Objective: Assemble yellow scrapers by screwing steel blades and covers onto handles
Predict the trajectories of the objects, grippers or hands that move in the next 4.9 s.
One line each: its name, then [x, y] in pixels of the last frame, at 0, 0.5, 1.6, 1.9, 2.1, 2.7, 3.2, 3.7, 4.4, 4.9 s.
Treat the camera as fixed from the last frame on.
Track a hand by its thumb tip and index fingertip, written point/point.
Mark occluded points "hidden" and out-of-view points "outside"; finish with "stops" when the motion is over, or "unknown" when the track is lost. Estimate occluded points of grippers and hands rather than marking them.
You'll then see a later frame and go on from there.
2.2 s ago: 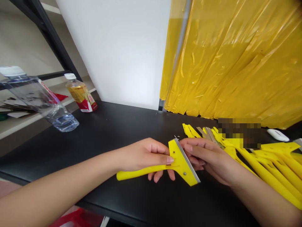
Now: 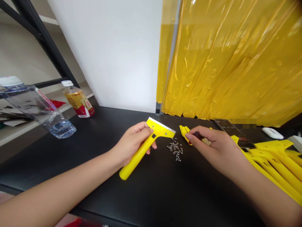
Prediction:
yellow scraper with steel blade: [143, 149] [144, 150] [144, 150] [145, 152] [146, 156] [147, 160] [146, 160] [145, 160] [142, 156] [143, 156]
small red-handled screwdriver: [194, 136] [195, 136] [197, 132] [199, 134] [196, 139] [182, 145] [180, 150] [182, 145] [180, 142] [179, 143]
left hand: [156, 129]/[155, 132] [159, 136]/[157, 134] [160, 136]/[158, 135] [162, 138]/[159, 137] [165, 143]/[164, 142] [168, 148]/[166, 148] [168, 148]/[166, 148] [166, 146]/[162, 144] [162, 141]/[158, 139] [162, 141]/[156, 138]
right hand: [187, 136]/[189, 142] [187, 136]/[187, 141] [191, 131]/[193, 137] [199, 129]/[198, 132] [202, 141]/[200, 138] [189, 151]/[184, 148] [185, 161]/[181, 157] [184, 151]/[185, 151] [183, 148]/[187, 147] [181, 147]/[186, 146]

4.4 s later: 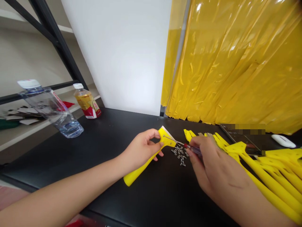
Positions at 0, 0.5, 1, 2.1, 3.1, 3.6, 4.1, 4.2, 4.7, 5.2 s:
yellow scraper with steel blade: [149, 159] [149, 158] [149, 158] [149, 158] [138, 139] [117, 127] [112, 128] stops
yellow scraper handle: hidden hidden hidden hidden [269, 193] [269, 193] [268, 204] [248, 187] [161, 147] [164, 159]
small red-handled screwdriver: [186, 146] [185, 147] [187, 144] [186, 145] [188, 134] [217, 153] [246, 173] [241, 162] [193, 130] [195, 136]
left hand: [168, 144]/[163, 142] [168, 144]/[161, 141] [168, 143]/[162, 140] [168, 143]/[162, 140] [151, 127]/[147, 125] [127, 122]/[126, 113] [146, 120]/[147, 115] [159, 128]/[160, 125] [163, 116]/[170, 122] [178, 138]/[174, 138]
right hand: [189, 152]/[193, 152] [187, 151]/[192, 150] [189, 149]/[192, 146] [188, 150]/[190, 149] [191, 140]/[188, 141] unknown

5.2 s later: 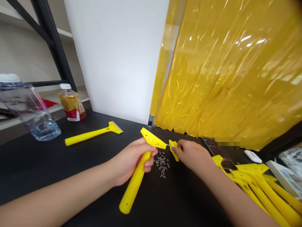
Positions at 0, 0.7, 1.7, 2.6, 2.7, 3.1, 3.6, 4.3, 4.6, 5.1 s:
yellow scraper handle: [141, 169] [141, 170] [142, 172] [141, 171] [142, 171] [142, 170] [140, 172] [138, 180] [137, 181] [133, 186]
small red-handled screwdriver: [178, 148] [178, 147] [176, 150] [194, 155] [198, 157] [213, 161] [191, 151] [180, 148] [178, 149] [175, 152]
steel blade: hidden hidden hidden hidden hidden hidden hidden [168, 159] [166, 159] [165, 165]
left hand: [158, 149]/[155, 148] [158, 155]/[156, 153] [156, 154]/[154, 153] [155, 156]/[154, 157] [156, 156]/[154, 155] [156, 155]/[153, 151] [157, 154]/[155, 153] [165, 161]/[165, 165] [165, 163]/[165, 168] [168, 169]/[157, 182]

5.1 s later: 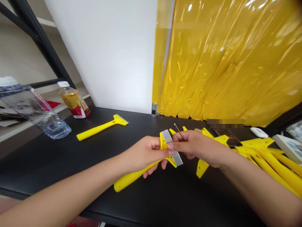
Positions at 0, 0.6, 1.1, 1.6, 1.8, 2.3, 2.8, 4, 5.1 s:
yellow scraper handle: [145, 168] [146, 164] [144, 163] [145, 164] [146, 164] [147, 162] [152, 146] [148, 155] [147, 153]
small red-handled screwdriver: [181, 135] [203, 158] [178, 129] [174, 135] [173, 139] [175, 137] [174, 134] [189, 131] [180, 147]
steel blade: [172, 148] [168, 141] [167, 141] [171, 146] [171, 140] [172, 138] hidden [163, 124] [162, 122]
yellow plastic blade cover: [202, 167] [197, 163] [171, 138] [167, 139] [166, 142] [168, 140] [166, 139] [162, 129] [161, 128]
left hand: [175, 151]/[166, 163] [174, 146]/[168, 154] [171, 144]/[166, 151] [169, 145]/[166, 151] [170, 139]/[167, 148] [170, 138]/[168, 146] [164, 143]/[165, 143] [167, 134]/[163, 142] [164, 129]/[159, 142]
right hand: [167, 146]/[181, 148] [204, 164]/[208, 164] [169, 134]/[171, 131] [166, 139]/[173, 140] [164, 143]/[171, 143] [166, 140]/[172, 143] [169, 134]/[172, 146] [174, 131]/[175, 138] [177, 147]/[179, 150]

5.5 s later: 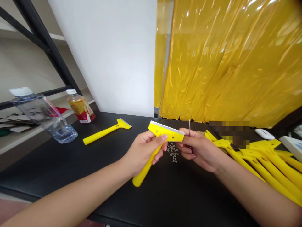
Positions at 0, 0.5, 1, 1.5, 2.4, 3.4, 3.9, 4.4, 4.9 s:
steel blade: [168, 128] [167, 126] [165, 126] [166, 126] [163, 123] stops
yellow plastic blade cover: [166, 134] [166, 132] [164, 131] [165, 132] [162, 129] stops
left hand: [168, 135]/[166, 144] [167, 133]/[165, 142] [166, 133]/[163, 142] [166, 133]/[164, 141] [164, 131]/[161, 141] [165, 132]/[162, 139] [165, 132]/[162, 134] [165, 133]/[162, 134] [165, 132]/[160, 145]
right hand: [178, 139]/[184, 141] [178, 136]/[179, 139] [182, 131]/[181, 139] [185, 127]/[181, 137] [181, 132]/[176, 139] [182, 131]/[182, 140] [183, 127]/[182, 138] [182, 128]/[181, 141] [180, 131]/[181, 144]

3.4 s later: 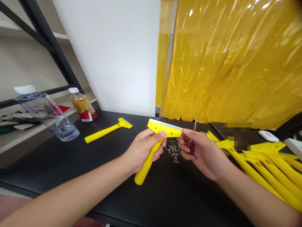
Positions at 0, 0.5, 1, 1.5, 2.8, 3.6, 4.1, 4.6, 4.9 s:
small red-handled screwdriver: [193, 139] [192, 140] [192, 140] [192, 140] [192, 126] [186, 133] [192, 123] [192, 129] [186, 133]
left hand: [167, 132]/[164, 139] [166, 133]/[164, 134] [166, 133]/[164, 134] [166, 132]/[162, 145] [169, 136]/[164, 146] [170, 136]/[163, 145] [166, 131]/[160, 142] stops
right hand: [184, 131]/[184, 140] [185, 128]/[184, 139] [184, 129]/[182, 141] [182, 132]/[183, 144] [188, 133]/[188, 134] [177, 137]/[182, 142] [187, 129]/[181, 127] [184, 127]/[187, 131] [178, 134]/[180, 136]

